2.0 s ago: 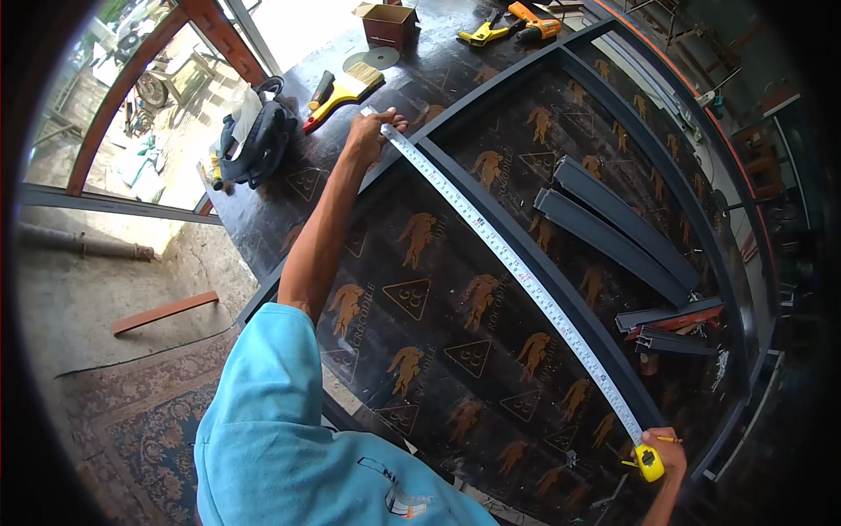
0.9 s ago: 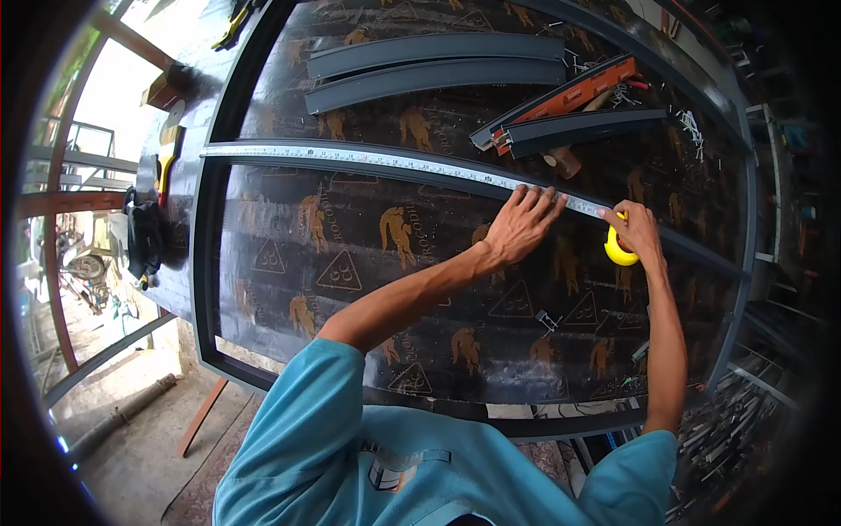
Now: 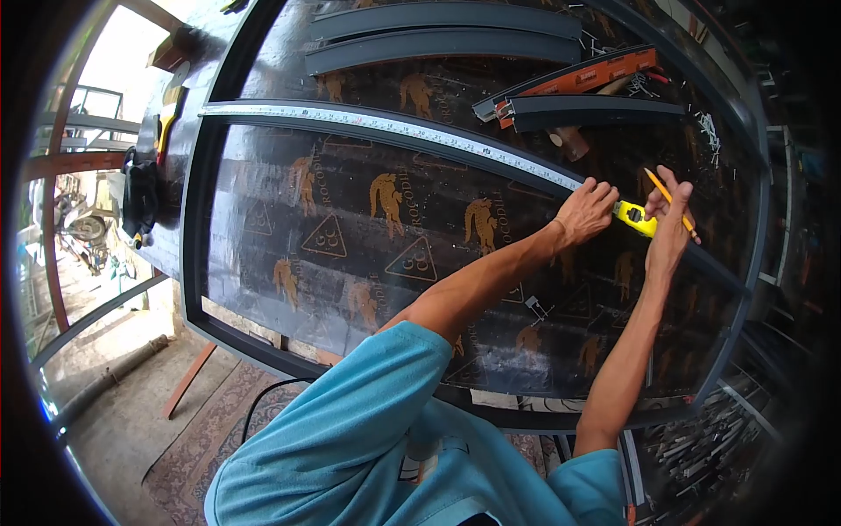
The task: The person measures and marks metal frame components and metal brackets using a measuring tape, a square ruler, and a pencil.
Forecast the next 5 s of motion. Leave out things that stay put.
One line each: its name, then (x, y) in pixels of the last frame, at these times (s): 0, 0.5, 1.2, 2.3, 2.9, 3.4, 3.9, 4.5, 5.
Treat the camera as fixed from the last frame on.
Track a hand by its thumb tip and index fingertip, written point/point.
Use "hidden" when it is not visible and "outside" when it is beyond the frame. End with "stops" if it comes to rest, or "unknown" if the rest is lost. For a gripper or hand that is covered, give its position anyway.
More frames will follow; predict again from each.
yellow tape measure: (636, 218) (641, 215) (641, 216) (642, 216) (633, 205) (549, 293) (514, 358) (608, 322) (617, 318)
yellow pencil: (671, 204) (521, 144) (519, 141) (518, 141) (658, 206) hidden hidden (636, 339) (515, 230)
small gray metal bracket: (536, 308) (536, 308) (536, 308) (536, 308) (536, 308) (536, 308) (536, 308) (545, 303) (494, 192)
left hand: (600, 214)/(604, 203) (600, 210)/(598, 204) (598, 213)/(599, 206) (598, 213)/(599, 206) (598, 213)/(600, 202) (394, 252)/(406, 230) (484, 372)/(482, 363) (551, 314)/(541, 285) (513, 190)/(499, 180)
right hand: (680, 184)/(659, 171) (502, 135)/(488, 133) (494, 134)/(486, 140) (490, 136)/(487, 141) (634, 190)/(648, 190) (560, 309)/(574, 307) (526, 365)/(538, 355) (627, 327)/(629, 318) (491, 206)/(501, 194)

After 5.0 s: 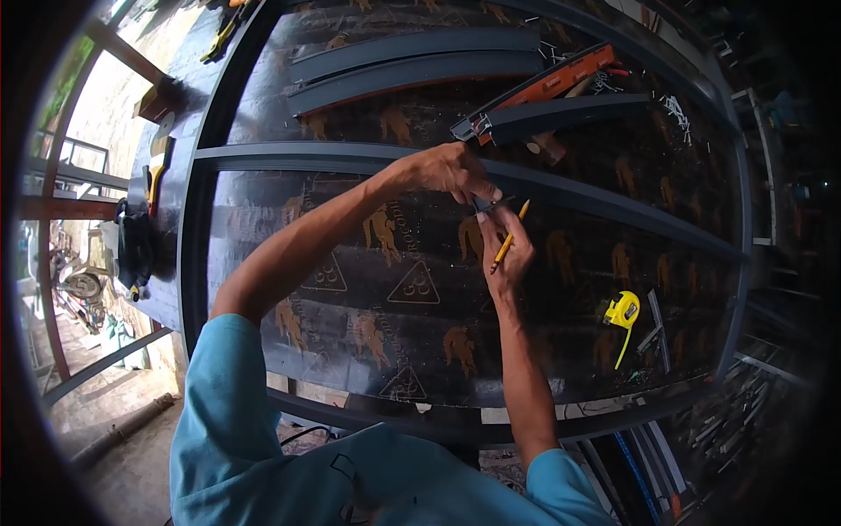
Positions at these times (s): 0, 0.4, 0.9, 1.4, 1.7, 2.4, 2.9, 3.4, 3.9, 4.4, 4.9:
yellow pencil: (510, 237) (488, 198) (485, 196) (483, 197) (482, 197) (482, 197) (481, 197) (478, 196) (486, 194) stops
small gray metal bracket: (484, 204) (481, 161) (478, 161) (476, 160) (477, 161) (476, 161) (476, 161) (475, 161) (464, 169) (465, 182) (476, 164)
left hand: (502, 196)/(486, 191) (475, 147)/(464, 151) (468, 147)/(461, 150) (471, 144)/(459, 149) (472, 150)/(455, 151) (473, 151)/(454, 153) (472, 150)/(463, 149) (474, 147)/(465, 151) (469, 153)/(461, 155) (467, 159)/(463, 157) (475, 148)/(453, 157)
right hand: (483, 217)/(491, 205) (465, 173)/(478, 168) (463, 172)/(475, 168) (461, 173)/(472, 169) (460, 174)/(472, 170) (460, 173)/(471, 171) (458, 174)/(470, 171) (457, 173)/(470, 168) (467, 178)/(482, 165) stops

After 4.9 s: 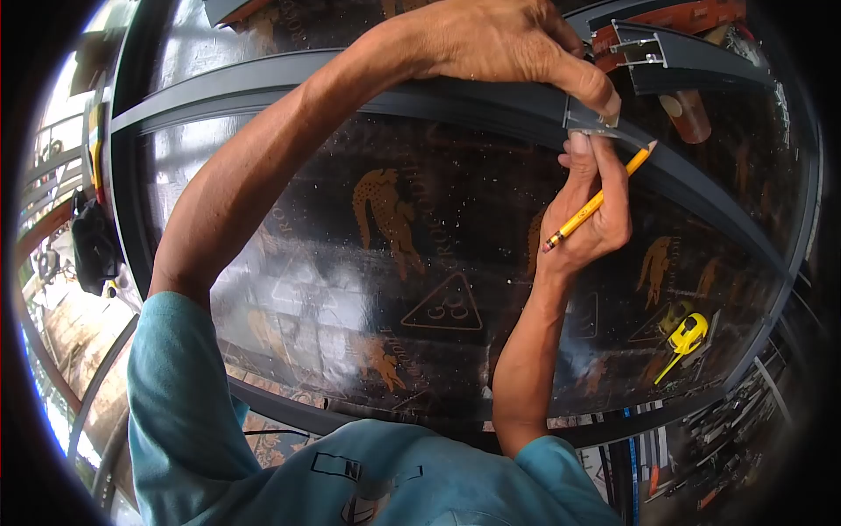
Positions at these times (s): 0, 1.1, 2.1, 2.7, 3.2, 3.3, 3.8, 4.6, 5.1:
yellow pencil: (601, 197) (598, 195) (608, 199) (627, 223) (614, 217) (622, 207) (616, 208) (613, 510) hidden
small gray metal bracket: (593, 118) (577, 123) (547, 137) (542, 133) (568, 120) (573, 116) (585, 108) (499, 42) (355, 347)
left hand: (630, 107)/(553, 97) (598, 113)/(560, 93) (586, 110)/(562, 100) (604, 108)/(564, 95) (595, 108)/(555, 92) (598, 111)/(553, 88) (614, 102)/(545, 90) outside/(494, 15) (349, 343)/(343, 312)
right hand: (580, 140)/(590, 127) (579, 143)/(590, 128) (586, 148)/(599, 135) (611, 183)/(619, 165) (599, 165)/(610, 152) (603, 152)/(608, 140) (596, 165)/(606, 145) (628, 509)/(628, 486) unknown

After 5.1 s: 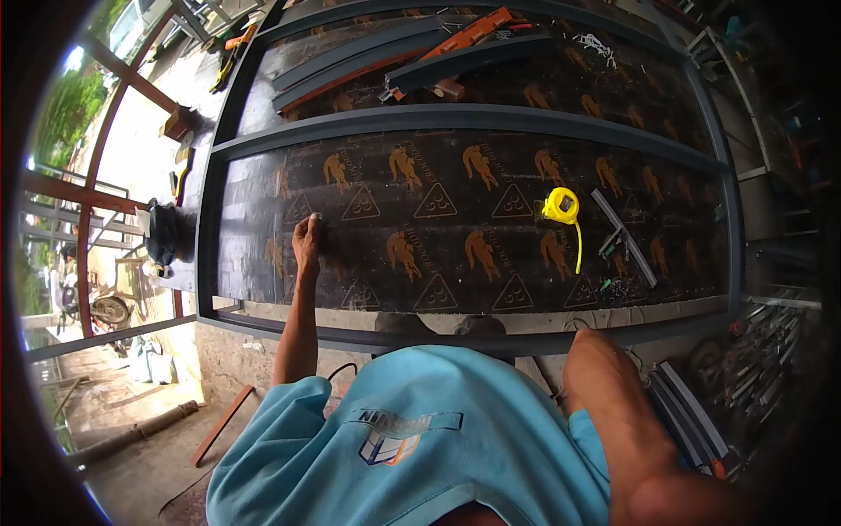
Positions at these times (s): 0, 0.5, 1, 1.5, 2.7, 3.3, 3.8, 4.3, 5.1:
yellow pencil: hidden hidden hidden (657, 269) (379, 177) (411, 159) (389, 131) (389, 128) (377, 131)
small gray metal bracket: (317, 220) (327, 218) (447, 224) stops
steel combination square ruler: (622, 238) (622, 238) (622, 238) (619, 233) (373, 126) (373, 135) (371, 131) (369, 128) (367, 125)
left hand: (314, 218)/(316, 220) (320, 203)/(316, 210) (386, 222)/(368, 202) (418, 299)/(408, 288) (350, 137)/(371, 112) stops

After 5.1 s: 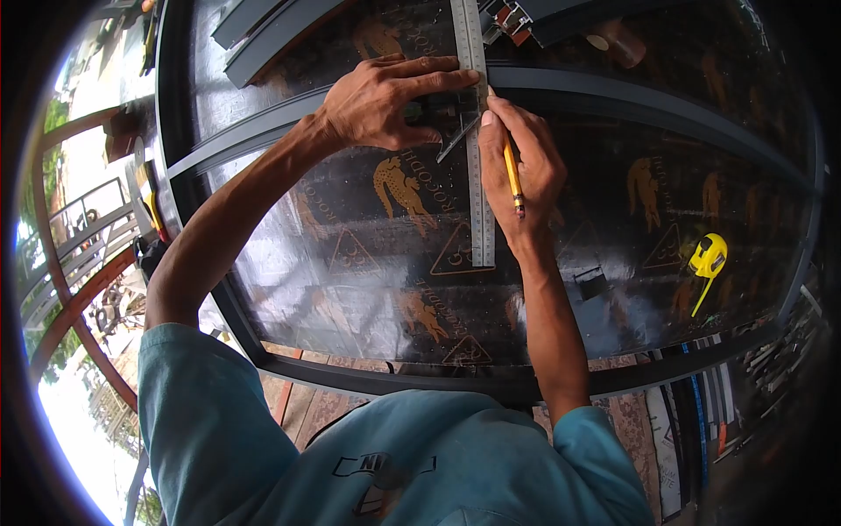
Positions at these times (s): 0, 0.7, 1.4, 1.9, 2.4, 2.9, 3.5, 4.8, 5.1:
yellow tape measure: (708, 255) (708, 255) (708, 255) (708, 255) (708, 255) (713, 258) (666, 223) stops
yellow pencil: (507, 153) (510, 131) (623, 400) (656, 410) (681, 416) (721, 406) (757, 393) (719, 380) (703, 379)
steel combination square ruler: (477, 131) (474, 133) (399, 279) (379, 264) (369, 315) stops
left hand: (427, 136)/(472, 81) (428, 132)/(471, 78) (393, 232)/(389, 203) (343, 269)/(328, 246) (563, 353)/(563, 338) (704, 287)/(730, 263) (770, 380)/(769, 365) (722, 376)/(714, 376) (706, 370)/(694, 361)
right hand: (488, 122)/(494, 100) (489, 100)/(492, 80) (622, 380)/(625, 365) outside (677, 419)/(677, 407) (661, 396)/(663, 387) (755, 386)/(764, 389) (721, 386)/(722, 373) (700, 389)/(705, 367)

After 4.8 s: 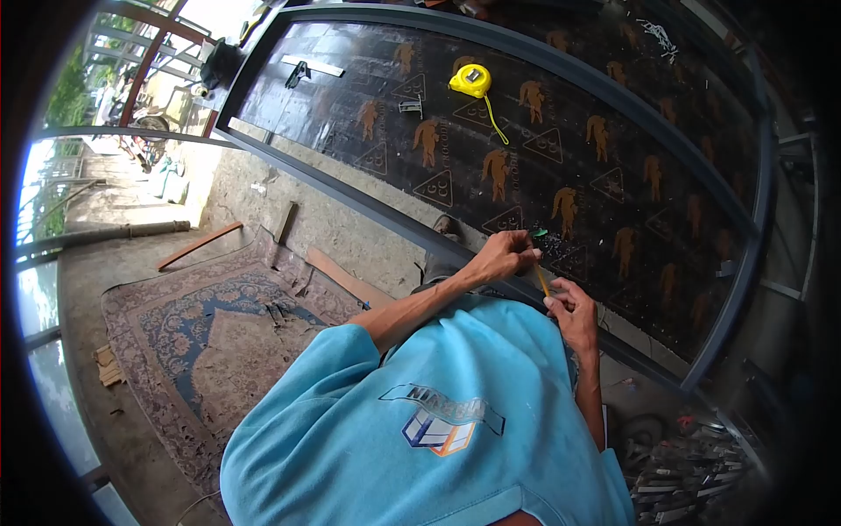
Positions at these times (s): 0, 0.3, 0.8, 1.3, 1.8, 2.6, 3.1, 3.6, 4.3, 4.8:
yellow tape measure: (470, 80) (470, 80) (470, 80) (470, 80) (486, 113) (535, 353) (490, 319) (483, 175) (544, 61) (551, 87)
yellow pencil: (541, 279) (501, 229) (451, 240) (431, 239) (481, 328) (580, 336) (698, 399) (743, 338) (768, 245) (768, 247)
left hand: (539, 254)/(529, 260) (491, 183)/(484, 188) (331, 74)/(329, 76) (436, 53)/(425, 56) (471, 124)/(500, 104) (563, 359)/(587, 310) (528, 321)/(520, 316) (518, 156)/(524, 156) (585, 54)/(588, 53) (586, 68)/(589, 61)
right hand: (549, 298)/(552, 284) (495, 236)/(505, 217) (440, 230)/(470, 227) (426, 242)/(449, 245) (481, 312)/(489, 313) (561, 355)/(556, 335) (688, 392)/(691, 386) (735, 327)/(737, 323) (759, 237)/(760, 237) (760, 238)/(759, 241)

